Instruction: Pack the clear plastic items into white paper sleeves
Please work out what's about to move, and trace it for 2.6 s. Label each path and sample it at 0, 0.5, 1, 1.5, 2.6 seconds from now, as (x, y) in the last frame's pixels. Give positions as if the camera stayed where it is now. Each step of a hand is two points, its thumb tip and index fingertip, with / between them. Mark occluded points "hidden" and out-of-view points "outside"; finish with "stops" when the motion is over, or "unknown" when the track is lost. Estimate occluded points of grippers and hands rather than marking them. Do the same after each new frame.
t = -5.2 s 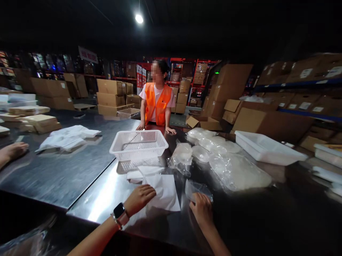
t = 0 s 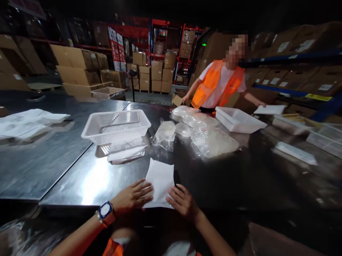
white paper sleeve: (160, 183) (159, 185) (161, 184) (162, 180) (160, 173)
left hand: (145, 207)/(154, 197) (170, 186)/(176, 176) (171, 186)/(176, 171) (149, 198)/(158, 193) (144, 174)/(149, 161)
right hand: (172, 202)/(166, 199) (174, 204)/(167, 200) (170, 227)/(174, 204) (174, 192)/(169, 191) (170, 170)/(171, 161)

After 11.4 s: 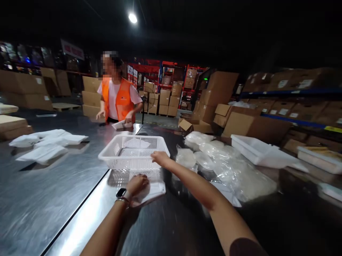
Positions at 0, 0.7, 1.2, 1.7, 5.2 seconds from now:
white paper sleeve: hidden (145, 192) (154, 189) (168, 217) (175, 237)
right hand: (152, 161)/(151, 158) (151, 196)/(149, 196) (167, 188)/(161, 189) unknown

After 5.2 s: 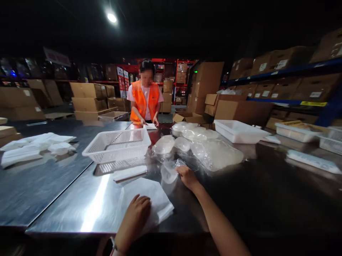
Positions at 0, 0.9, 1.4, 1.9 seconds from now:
white paper sleeve: (150, 201) (142, 200) (148, 195) (136, 198)
clear plastic item in wrapper: (170, 171) (167, 171) (149, 235) (155, 211)
left hand: (145, 204)/(150, 207) (127, 212)/(140, 203) (134, 215)/(147, 197) (135, 213)/(146, 198)
right hand: (180, 172)/(174, 174) (170, 173)/(170, 176) unknown

